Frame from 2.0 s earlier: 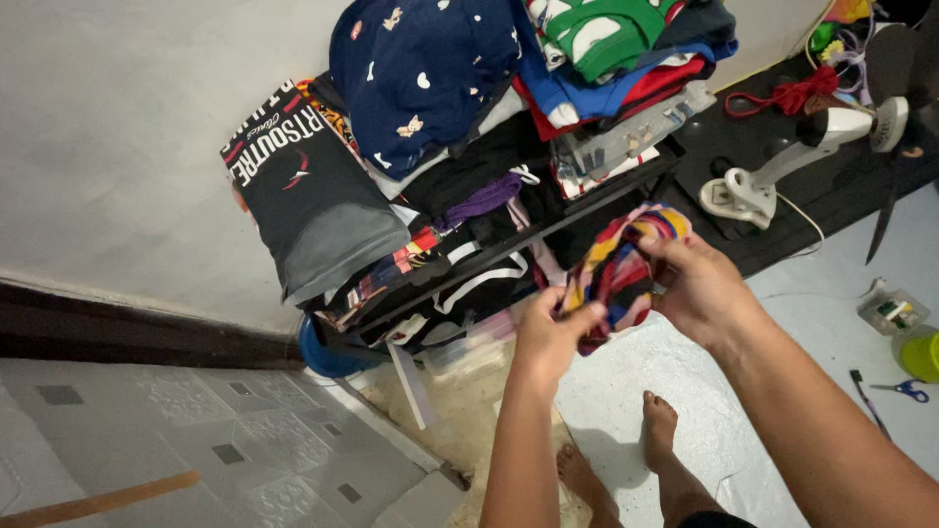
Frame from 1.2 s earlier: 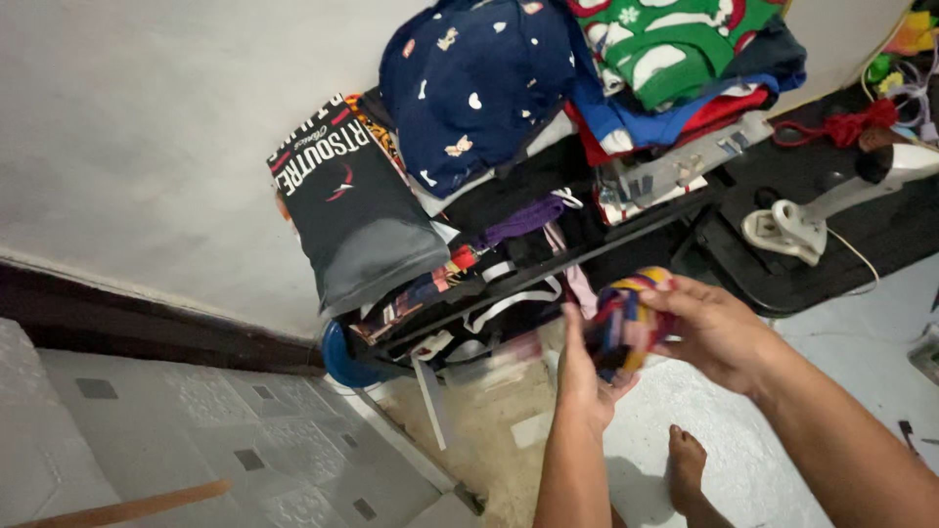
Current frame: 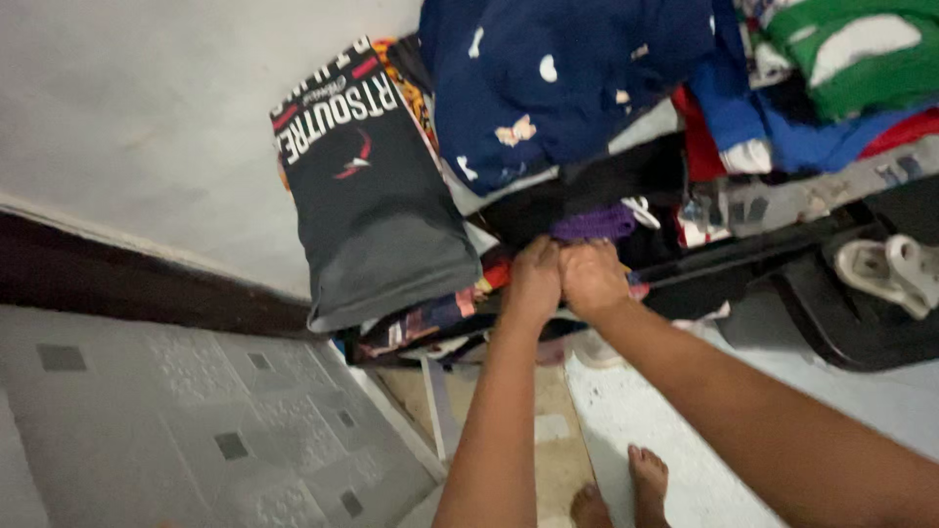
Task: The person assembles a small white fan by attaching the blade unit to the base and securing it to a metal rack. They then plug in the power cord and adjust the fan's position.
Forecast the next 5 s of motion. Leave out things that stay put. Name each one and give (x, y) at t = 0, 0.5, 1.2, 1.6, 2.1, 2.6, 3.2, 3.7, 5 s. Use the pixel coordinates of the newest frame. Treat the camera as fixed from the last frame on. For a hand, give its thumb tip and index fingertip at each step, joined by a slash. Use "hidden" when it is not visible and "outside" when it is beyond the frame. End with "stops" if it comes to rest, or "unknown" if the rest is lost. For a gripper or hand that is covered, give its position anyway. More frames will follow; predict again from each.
multicolored striped cloth: (634, 285) hidden hidden hidden hidden (627, 307) (612, 306) (477, 357) (615, 481)
left hand: (549, 244)/(553, 245) (542, 232)/(545, 233) (595, 266)/(560, 234) (601, 267)/(565, 237) (583, 257)/(570, 246) (542, 299)/(549, 292) (457, 288)/(459, 274) (465, 275)/(469, 263) (573, 420)/(551, 382)
right hand: (565, 273)/(570, 271) (693, 273)/(682, 258) (750, 252)/(747, 237) (778, 226)/(786, 222) (639, 266)/(634, 263) (655, 264)/(632, 255) (543, 315)/(549, 309) (411, 369)/(410, 362) (648, 449)/(627, 414)

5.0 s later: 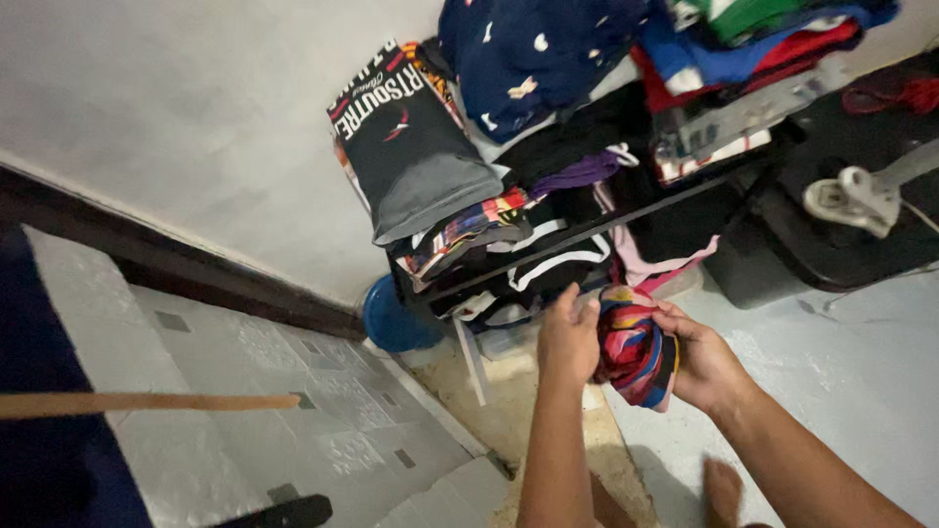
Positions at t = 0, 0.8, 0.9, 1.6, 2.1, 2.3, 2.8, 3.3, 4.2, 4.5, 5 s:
multicolored striped cloth: (635, 348) outside outside outside outside outside outside (672, 227) (500, 281) (408, 261) (407, 291)
left hand: (595, 301)/(575, 285) outside outside outside outside outside outside (577, 323)/(567, 309) (376, 303)/(371, 293) (369, 324)/(355, 310) (400, 319)/(359, 311)
right hand: (657, 314)/(638, 298) outside outside outside outside outside outside (677, 204)/(674, 185) (439, 302)/(438, 285) (393, 284)/(408, 266) (410, 298)/(413, 281)

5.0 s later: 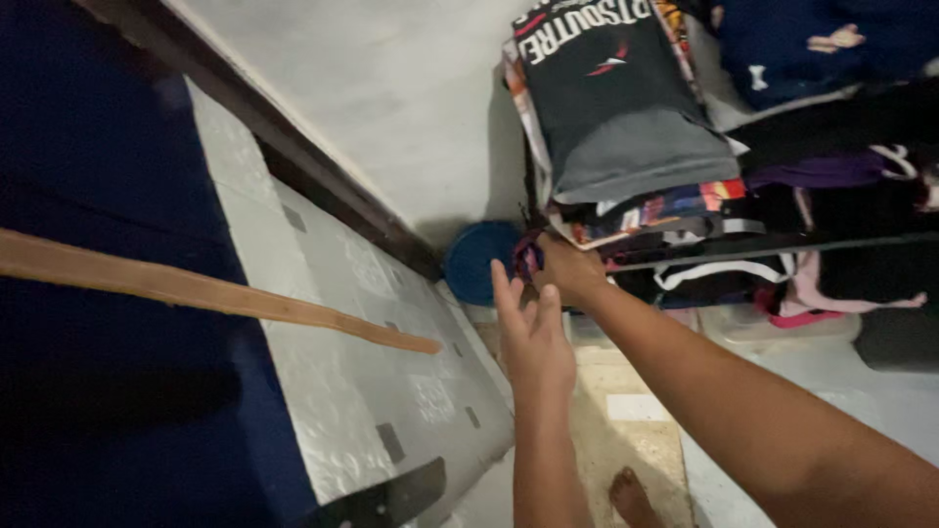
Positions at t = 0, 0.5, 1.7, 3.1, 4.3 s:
multicolored striped cloth: (528, 255) (637, 252) outside outside outside
left hand: (550, 288)/(494, 263) (651, 259)/(579, 225) outside outside unknown
right hand: (531, 264)/(537, 246) (649, 256)/(651, 249) outside outside outside

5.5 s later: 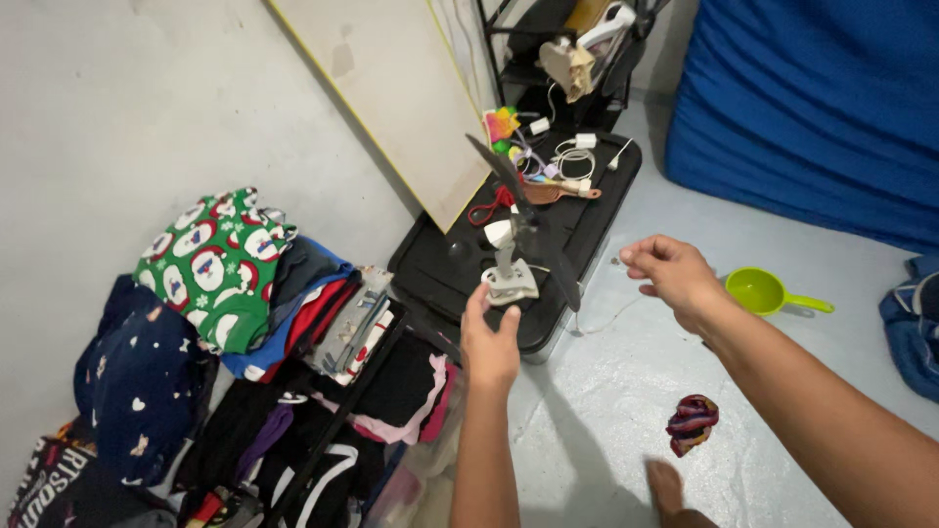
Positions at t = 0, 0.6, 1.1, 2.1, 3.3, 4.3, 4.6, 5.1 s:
white clip fan with gray blades: (506, 238) (506, 238) (539, 264) (515, 140) outside (399, 215) (368, 316) (241, 502)
left hand: (515, 310)/(485, 282) (525, 271)/(500, 235) (533, 281)/(527, 256) (532, 132)/(500, 132) (632, 235)/(544, 164) (589, 297)/(539, 266) (544, 363)/(493, 335) (392, 489)/outside
right hand: (624, 256)/(627, 261) (573, 212)/(574, 206) (575, 218)/(577, 212) (567, 213)/(573, 189) (536, 127)/(562, 94) (552, 239)/(572, 245) (498, 315)/(529, 319) (379, 417)/(406, 404)

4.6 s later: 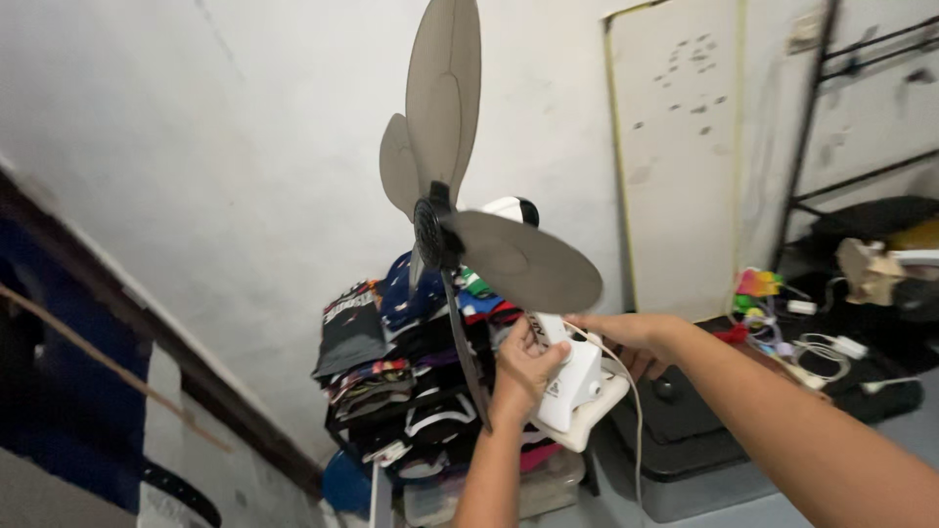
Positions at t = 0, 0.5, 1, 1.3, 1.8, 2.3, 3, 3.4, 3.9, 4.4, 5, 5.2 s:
white clip fan with gray blades: (506, 257) (383, 302) (359, 358) (385, 357) (417, 363) (427, 365) (440, 379) (436, 376) (426, 362) (421, 366) (414, 362) (416, 358)
left hand: (564, 345)/(552, 311) (445, 354)/(399, 343) (400, 353)/(373, 363) (403, 351)/(387, 362) (428, 339)/(420, 349) (442, 353)/(437, 367) (451, 358)/(445, 367) (451, 363)/(445, 375) (442, 351)/(436, 364) (439, 359)/(427, 372) (432, 336)/(428, 343) (435, 339)/(432, 347)
right hand: (571, 320)/(597, 360) (469, 327)/(488, 344) (417, 316)/(432, 293) (422, 324)/(427, 317) (446, 341)/(442, 335) (444, 341)/(433, 324) (457, 354)/(443, 342) (449, 353)/(442, 336) (440, 347)/(440, 334) (423, 342)/(440, 340) (426, 352)/(433, 337) (427, 347)/(435, 330)

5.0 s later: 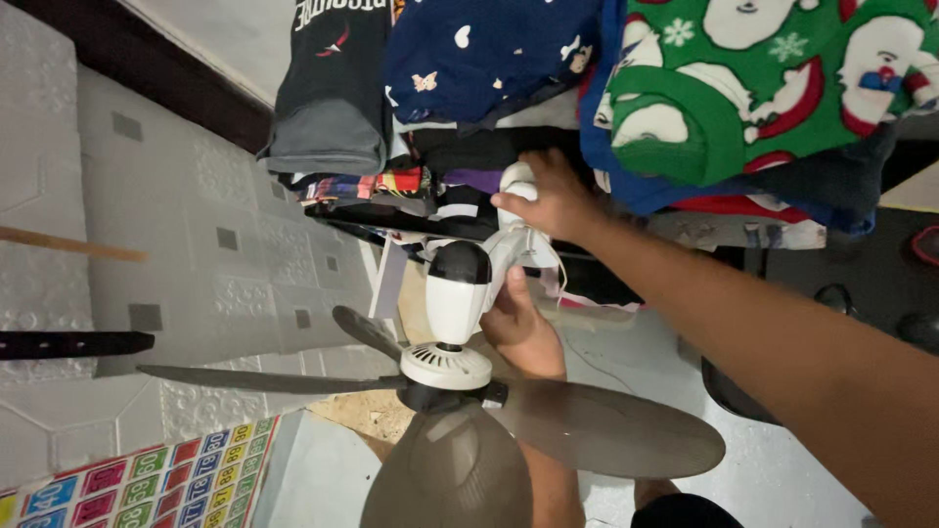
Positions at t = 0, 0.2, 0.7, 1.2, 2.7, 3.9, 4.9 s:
white clip fan with gray blades: (459, 292) (464, 285) (472, 258) (465, 265) (465, 296) outside (466, 297)
left hand: (512, 265)/(500, 250) (516, 263)/(506, 253) (523, 252)/(515, 254) (519, 251)/(511, 253) (632, 390)/(604, 335) outside (525, 279)/(430, 231)
right hand: (498, 205)/(522, 159) (502, 199)/(530, 149) (516, 205)/(532, 159) (513, 206)/(531, 156) (495, 218)/(490, 186) outside/(672, 450) (528, 183)/(524, 156)

